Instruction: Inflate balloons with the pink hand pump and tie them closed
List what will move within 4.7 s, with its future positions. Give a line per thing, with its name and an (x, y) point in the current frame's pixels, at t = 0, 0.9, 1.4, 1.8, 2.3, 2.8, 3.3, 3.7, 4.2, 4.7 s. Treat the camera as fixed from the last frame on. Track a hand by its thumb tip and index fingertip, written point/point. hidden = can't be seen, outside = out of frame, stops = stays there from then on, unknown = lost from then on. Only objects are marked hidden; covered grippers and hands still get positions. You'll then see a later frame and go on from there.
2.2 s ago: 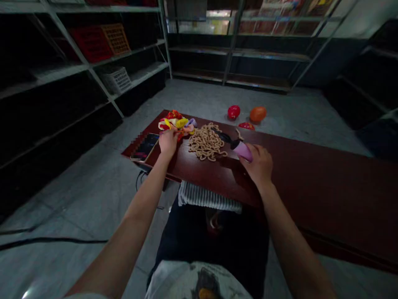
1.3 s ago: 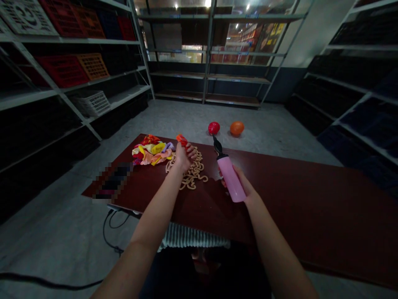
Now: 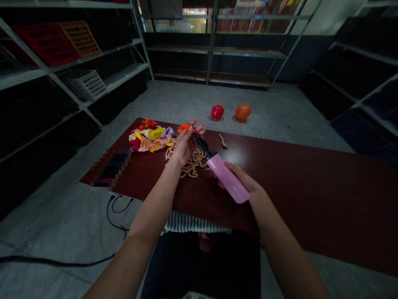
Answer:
pink hand pump: (223, 173) (226, 172) (228, 174) (226, 173) (220, 177) (208, 169) (200, 156) (202, 150) (220, 149) (206, 145)
orange balloon with green print: (185, 128) (194, 131) (196, 132) (195, 131) (188, 132) (167, 125) (156, 112) (126, 81) (185, 94) (157, 108)
left hand: (193, 127)/(195, 119) (205, 131)/(209, 126) (206, 133)/(214, 134) (202, 130)/(214, 131) (207, 119)/(213, 129) (184, 115)/(188, 129) (167, 109)/(173, 118) (143, 88)/(152, 100) (198, 106)/(203, 116) (175, 111)/(182, 120)
right hand: (222, 162)/(213, 169) (225, 159)/(217, 168) (227, 162)/(217, 172) (227, 162)/(217, 172) (221, 168)/(212, 171) (210, 173)/(206, 173) (200, 167)/(203, 160) (210, 166)/(213, 152) (219, 161)/(224, 148) (217, 162)/(221, 149)

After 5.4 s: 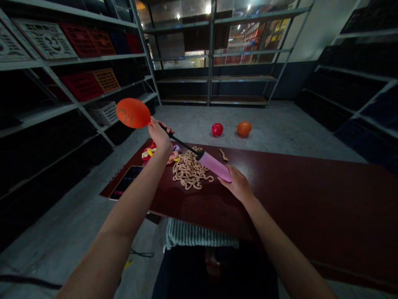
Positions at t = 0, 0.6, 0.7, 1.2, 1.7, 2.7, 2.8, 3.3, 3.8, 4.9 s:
orange balloon with green print: (133, 113) (170, 128) (168, 128) (137, 125) (130, 115) (146, 133) (136, 131) (133, 121) (170, 119) (136, 121)
left hand: (150, 117)/(158, 123) (186, 133)/(190, 140) (183, 133)/(188, 139) (153, 127)/(160, 133) (152, 117)/(159, 123) (165, 134)/(171, 139) (156, 131)/(162, 137) (153, 120)/(162, 128) (189, 125)/(195, 135) (156, 128)/(158, 132)

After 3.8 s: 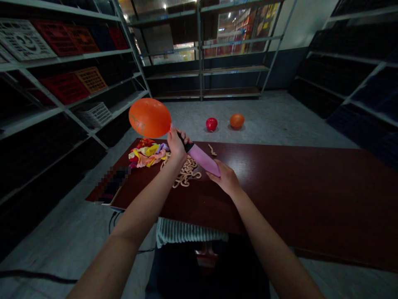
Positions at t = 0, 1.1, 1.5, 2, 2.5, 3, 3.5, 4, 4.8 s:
pink hand pump: (200, 156) (191, 163) (194, 159) (196, 159) (189, 164) (198, 155) (199, 158) (194, 165) (194, 164)
orange balloon with green print: (150, 118) (115, 122) (129, 116) (141, 122) (104, 126) (96, 92) (104, 124) (125, 139) (110, 129)
left hand: (171, 123)/(179, 133) (139, 128)/(141, 132) (157, 127)/(159, 132) (167, 132)/(168, 137) (135, 132)/(136, 136) (135, 106)/(139, 114) (136, 123)/(135, 132) (152, 140)/(154, 148) (144, 130)/(146, 137)

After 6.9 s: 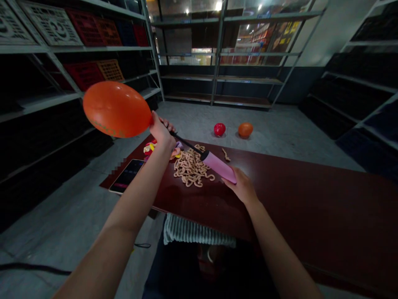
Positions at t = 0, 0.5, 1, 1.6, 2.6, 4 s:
pink hand pump: (214, 163) (225, 161) (211, 166) (210, 164) (224, 166) (227, 163)
orange balloon with green print: (118, 110) (172, 115) (154, 134) (109, 112) (170, 122) (189, 111)
left hand: (151, 108)/(160, 122) (199, 124)/(204, 137) (183, 138)/(182, 145) (147, 114)/(153, 125) (200, 131)/(204, 144) (212, 127)/(212, 139)
right hand: (223, 178)/(227, 166) (227, 175)/(233, 165) (220, 179)/(223, 168) (220, 177)/(223, 167) (225, 176)/(231, 171) (227, 175)/(233, 172)

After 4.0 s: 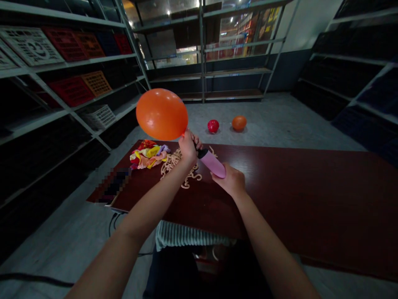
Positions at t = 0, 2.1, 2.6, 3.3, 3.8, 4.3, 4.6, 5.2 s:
pink hand pump: (210, 161) (210, 160) (199, 170) (214, 159) (206, 165) (198, 170) (206, 164) (211, 162)
orange balloon with green print: (162, 115) (141, 133) (83, 155) (150, 114) (136, 131) (71, 135) (84, 120) (150, 123)
left hand: (189, 127)/(191, 139) (179, 137)/(183, 145) (134, 146)/(134, 153) (185, 122)/(192, 137) (176, 137)/(176, 146) (131, 136)/(133, 146) (141, 126)/(146, 136) (186, 135)/(188, 144)
right hand: (213, 173)/(220, 170) (220, 168)/(223, 161) (213, 175)/(216, 168) (217, 169)/(223, 165) (213, 172)/(219, 166) (211, 176)/(215, 170) (214, 173)/(219, 168) (216, 170)/(221, 166)

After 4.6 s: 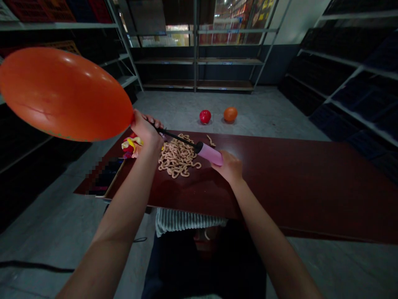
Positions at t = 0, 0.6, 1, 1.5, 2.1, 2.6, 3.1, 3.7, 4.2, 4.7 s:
pink hand pump: (206, 152) (210, 149) (202, 155) (200, 157) (210, 149) (204, 157) (197, 161) (208, 155) (206, 157) (198, 161)
orange balloon with green print: (65, 95) (147, 106) (117, 119) (50, 105) (112, 87) (143, 137) (71, 136) (89, 83) (132, 123) hidden
left hand: (137, 108)/(143, 120) (186, 121)/(188, 131) (164, 128)/(164, 135) (125, 112)/(132, 125) (156, 92)/(162, 114) (176, 135)/(178, 146) (131, 132)/(133, 146) (152, 101)/(162, 124) (173, 127)/(177, 142) unknown
right hand: (213, 161)/(217, 156) (215, 158)/(219, 154) (209, 162)/(215, 158) (207, 165)/(213, 158) (212, 160)/(217, 154) (211, 164)/(215, 157) (206, 167)/(210, 160) (210, 163)/(216, 157) (209, 164)/(214, 157) (206, 169)/(211, 162)

